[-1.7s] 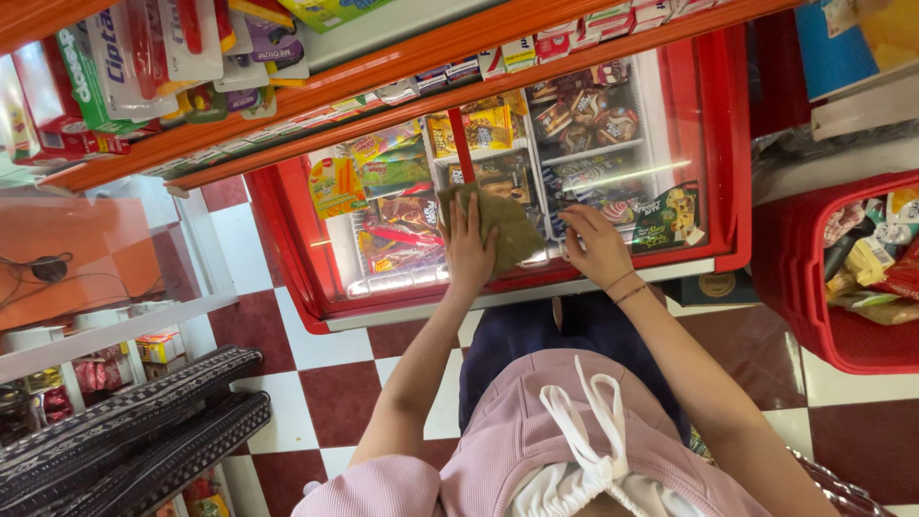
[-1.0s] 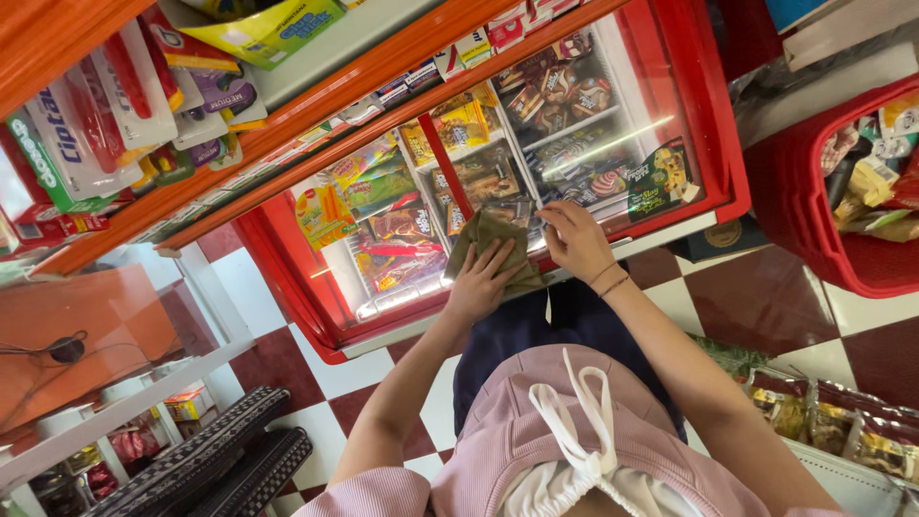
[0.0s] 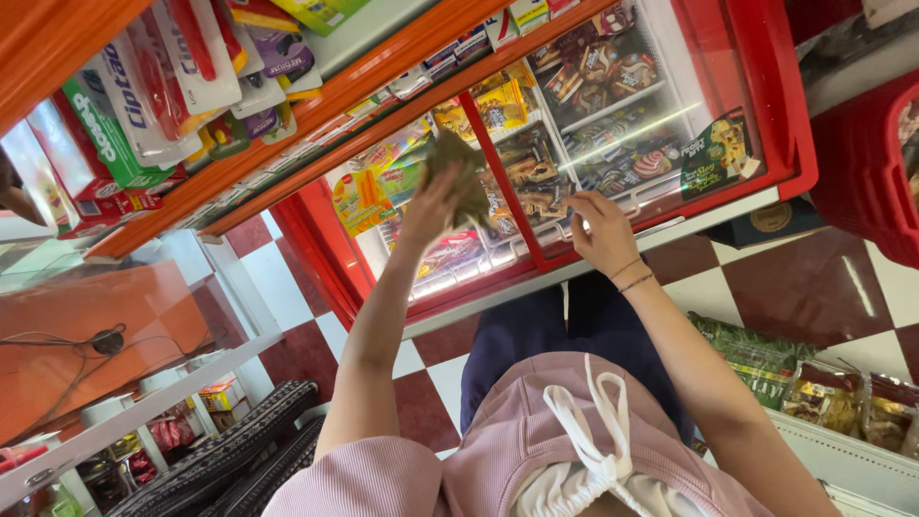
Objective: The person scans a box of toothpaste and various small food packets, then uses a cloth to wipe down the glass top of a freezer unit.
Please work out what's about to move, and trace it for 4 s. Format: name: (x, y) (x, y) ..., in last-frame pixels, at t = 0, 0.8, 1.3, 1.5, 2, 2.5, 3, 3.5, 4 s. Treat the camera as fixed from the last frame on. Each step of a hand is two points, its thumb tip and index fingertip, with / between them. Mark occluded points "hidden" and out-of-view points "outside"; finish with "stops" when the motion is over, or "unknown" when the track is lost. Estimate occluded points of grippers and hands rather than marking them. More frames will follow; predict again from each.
olive green cloth: (455, 177) (408, 195) (418, 260) (396, 229) (411, 291) (351, 217) (410, 319) (518, 285) (691, 201)
left hand: (467, 212)/(468, 183) (449, 214)/(436, 181) (449, 273)/(443, 243) (422, 235)/(410, 201) (430, 300)/(422, 265) (360, 209)/(332, 177) (428, 325)/(419, 306) (548, 290)/(539, 278) (715, 223)/(713, 203)
right hand: (575, 217)/(567, 201) (465, 227)/(442, 197) (483, 296)/(453, 270) (471, 284)/(445, 259) (459, 278)/(436, 259) (461, 287)/(441, 269) (500, 274)/(482, 259) (631, 242)/(617, 221) (745, 213)/(737, 192)

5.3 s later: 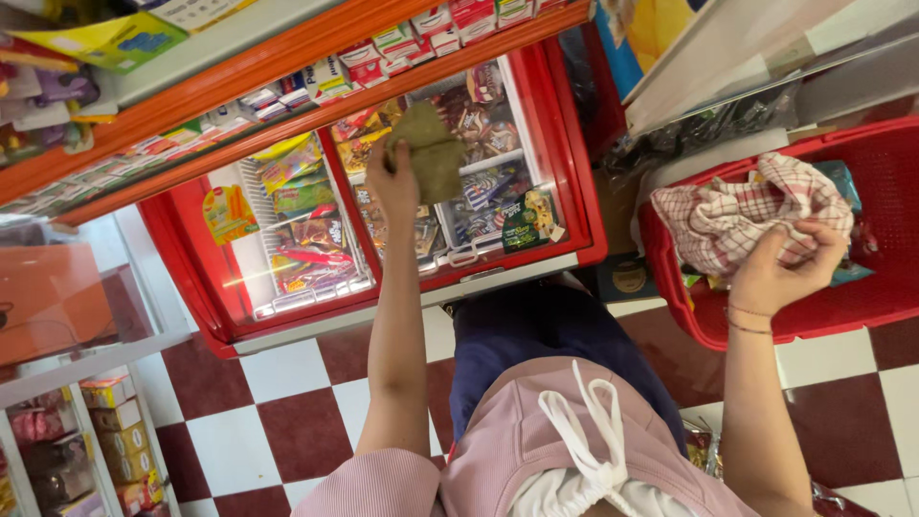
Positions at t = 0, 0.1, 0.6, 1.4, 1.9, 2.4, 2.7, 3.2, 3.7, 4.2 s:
olive green cloth: (428, 151) (353, 163) (293, 242) stops
red and white checkered cloth: (750, 218) (730, 213) (550, 203) (486, 160) (484, 113) (516, 229) (498, 206) (467, 134) (464, 118) (468, 118)
left hand: (398, 144)/(389, 134) (337, 166)/(322, 159) (412, 221)/(376, 189) (505, 198)/(507, 166) (504, 145)/(504, 107) (531, 261)/(538, 238) (516, 235)/(519, 212) (485, 160)/(484, 131) (482, 145)/(479, 117) (485, 133)/(483, 94)
right hand: (773, 231)/(791, 232) (765, 232)/(781, 226) (608, 188)/(607, 172) (511, 191)/(504, 152) (507, 130)/(501, 93) (551, 262)/(539, 222) (532, 238)/(517, 200) (498, 162)/(479, 121) (495, 145)/(474, 103) (516, 145)/(489, 104)

